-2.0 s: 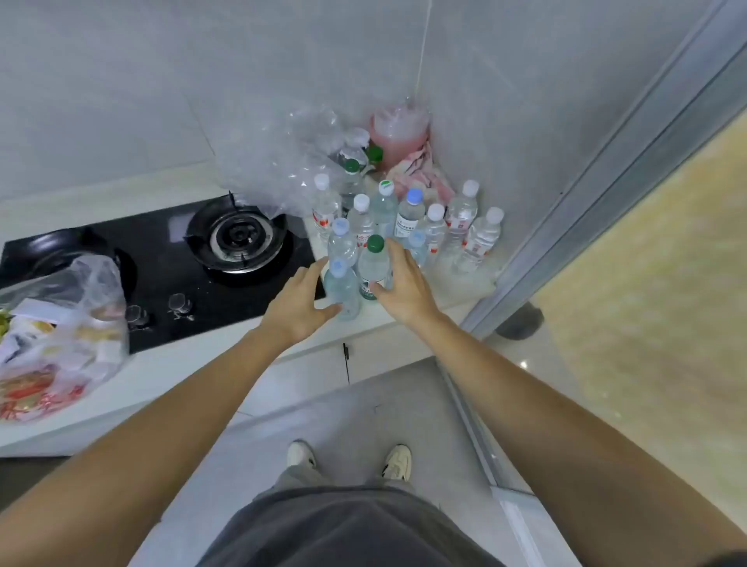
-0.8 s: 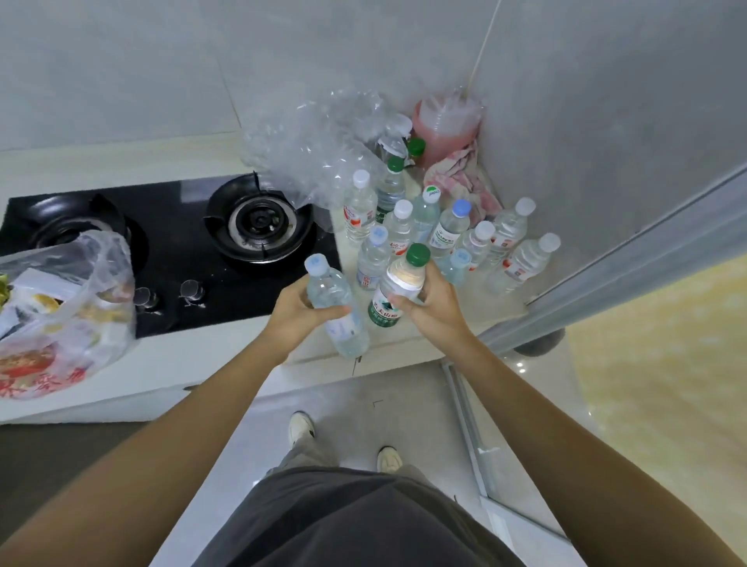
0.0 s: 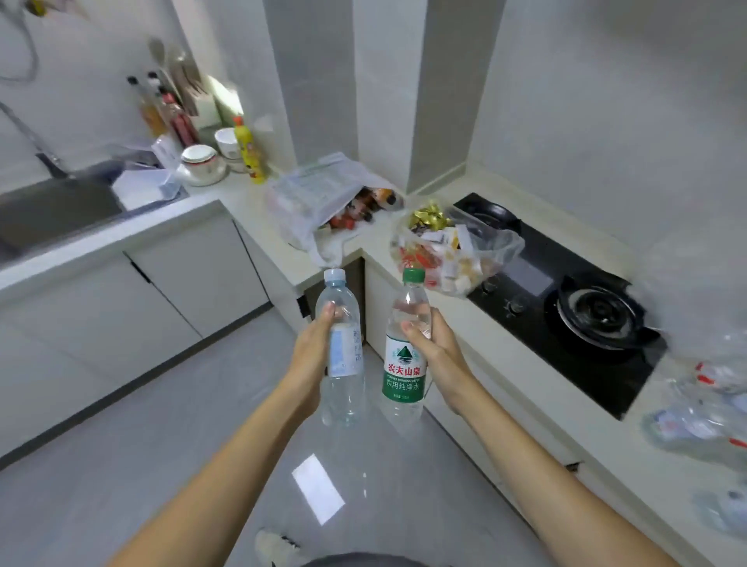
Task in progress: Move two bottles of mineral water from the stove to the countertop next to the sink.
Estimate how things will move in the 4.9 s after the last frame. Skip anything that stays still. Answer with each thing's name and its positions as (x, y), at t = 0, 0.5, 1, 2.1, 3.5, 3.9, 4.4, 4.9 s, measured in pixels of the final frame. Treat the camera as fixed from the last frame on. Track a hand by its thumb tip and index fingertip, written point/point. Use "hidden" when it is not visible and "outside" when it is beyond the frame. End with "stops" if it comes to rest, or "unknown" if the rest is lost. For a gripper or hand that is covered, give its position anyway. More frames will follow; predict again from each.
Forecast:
pale blue water bottle with light blue cap: (341, 347) outside outside outside outside outside outside outside
water bottle with green cap and green label: (406, 347) (13, 347) outside outside outside outside outside outside
left hand: (331, 303)/(351, 321) outside outside outside outside outside outside outside
right hand: (402, 325)/(404, 312) outside/(3, 312) outside outside outside outside outside outside

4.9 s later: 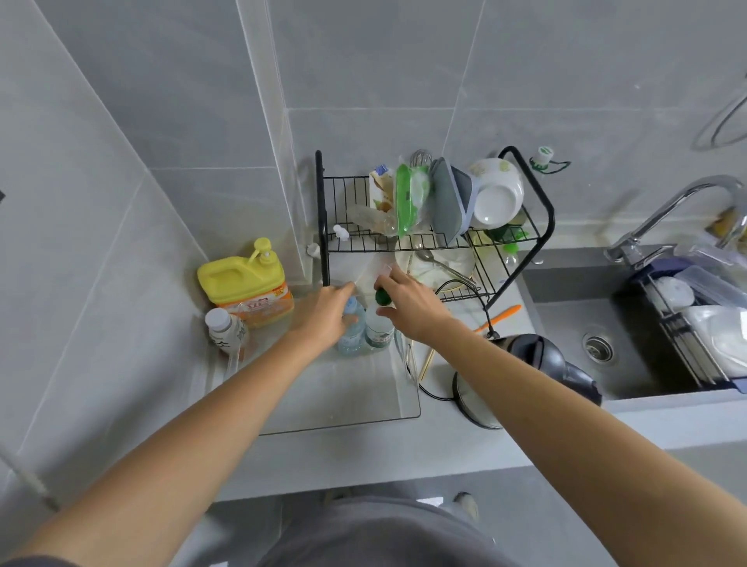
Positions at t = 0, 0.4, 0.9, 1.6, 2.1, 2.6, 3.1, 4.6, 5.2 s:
left hand: (356, 318)/(349, 297) (472, 259)/(463, 206) outside unknown
right hand: (378, 312)/(382, 289) (520, 284)/(529, 257) outside unknown

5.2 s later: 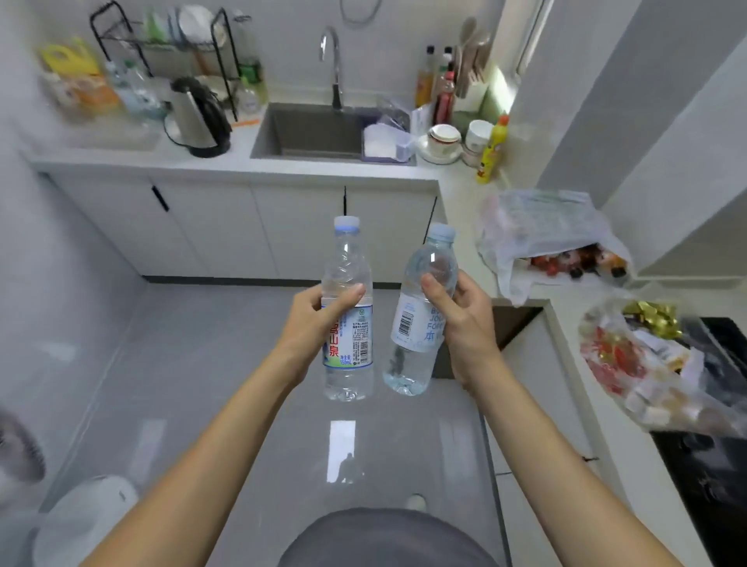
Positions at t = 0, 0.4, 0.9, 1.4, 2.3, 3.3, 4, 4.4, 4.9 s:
water bottle with lavender cap and colorful label: (348, 313) (227, 227) (96, 148) outside (28, 39) (70, 85) (65, 79) (73, 69) (74, 68)
pale blue water bottle with barcode label: (420, 312) (280, 208) (146, 122) (54, 73) (77, 49) (92, 88) (86, 75) (83, 64) (86, 67)
left hand: (360, 293)/(359, 307) (229, 196)/(233, 214) (82, 104)/(98, 133) outside (38, 26)/(24, 30) (76, 78)/(63, 75) (68, 73)/(64, 68) (77, 65)/(77, 63) (77, 66)/(80, 65)
right hand: (423, 282)/(422, 279) (267, 179)/(274, 183) (122, 93)/(130, 100) (30, 52)/(42, 51) (63, 43)/(78, 37) (81, 91)/(95, 80) (83, 71)/(89, 66) (88, 60)/(91, 55) (93, 64)/(99, 59)

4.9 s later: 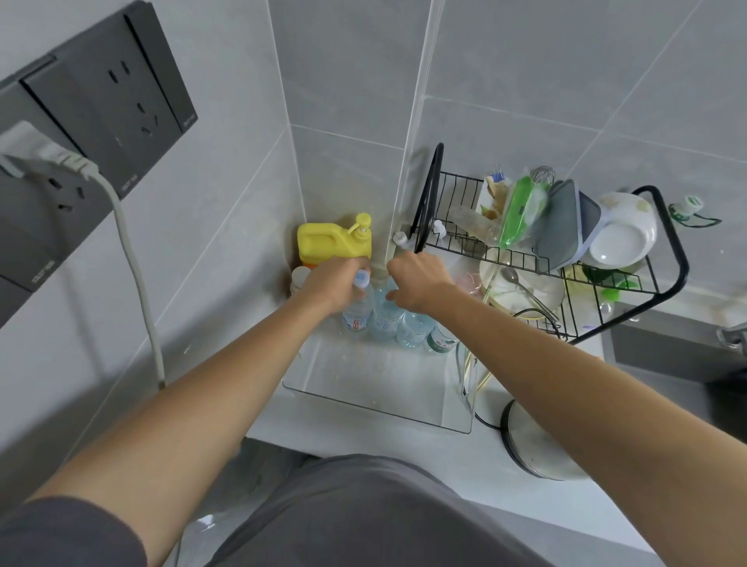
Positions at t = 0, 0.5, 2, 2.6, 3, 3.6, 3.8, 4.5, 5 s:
water bottle with lavender cap and colorful label: (358, 302) (360, 301) (392, 310) hidden hidden hidden hidden hidden hidden
pale blue water bottle with barcode label: (386, 310) (386, 312) (423, 315) hidden hidden hidden hidden hidden hidden
left hand: (360, 291)/(362, 285) (359, 291)/(360, 281) (545, 331)/(549, 279) outside unknown
right hand: (390, 291)/(398, 275) (393, 290)/(399, 274) (612, 374)/(640, 342) outside unknown

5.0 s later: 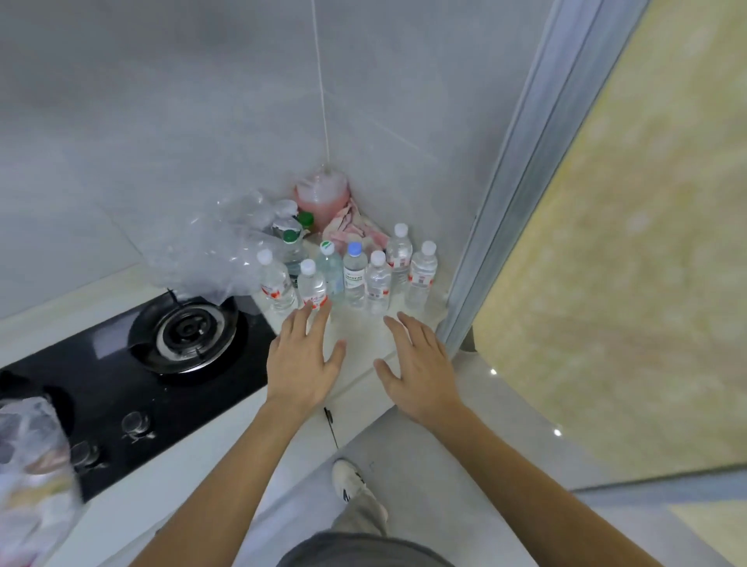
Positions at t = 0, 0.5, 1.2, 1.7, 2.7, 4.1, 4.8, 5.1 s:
water bottle with white-and-green cap: (330, 269) (330, 269) (331, 267) (312, 193) (154, 555) hidden hidden hidden
water bottle with dark blue cap and white label: (355, 274) (355, 274) (355, 264) (349, 187) (242, 419) hidden hidden hidden
left hand: (342, 340)/(326, 304) (327, 259)/(319, 236) (332, 251)/(324, 242) (311, 160)/(300, 163) outside/(28, 475) unknown
right hand: (377, 359)/(389, 318) (354, 254)/(360, 241) (358, 246)/(363, 240) (345, 159)/(346, 157) (110, 374)/(131, 398) unknown

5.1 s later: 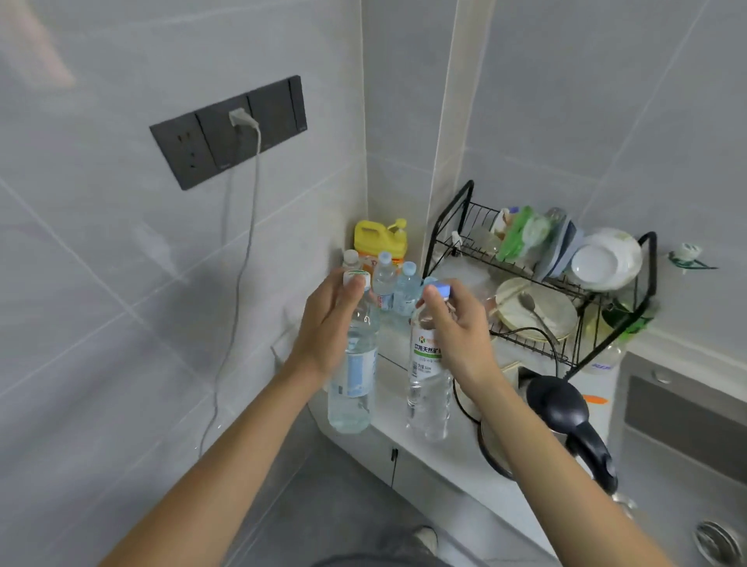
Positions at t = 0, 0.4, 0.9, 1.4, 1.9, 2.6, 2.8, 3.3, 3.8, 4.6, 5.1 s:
water bottle with white-and-green cap: (354, 357) (393, 285) (398, 306) (412, 311) (412, 312) (413, 312) (415, 312) (414, 312) (414, 312) hidden hidden
water bottle with dark blue cap and white label: (430, 362) (431, 300) (427, 325) (435, 324) (438, 326) (437, 327) (438, 326) (440, 325) (440, 325) hidden hidden
left hand: (361, 275)/(372, 289) (407, 261)/(400, 259) (420, 298)/(407, 294) (430, 310)/(415, 299) (424, 318)/(418, 301) (421, 317)/(419, 298) (420, 317)/(421, 299) (442, 266)/(423, 270) (644, 428)/(697, 388) unknown
right hand: (428, 287)/(423, 301) (429, 273)/(439, 276) (427, 311)/(437, 310) (436, 316)/(447, 311) (442, 322)/(449, 310) (443, 325)/(447, 309) (442, 324)/(448, 309) (470, 300)/(490, 290) (690, 495)/outside unknown

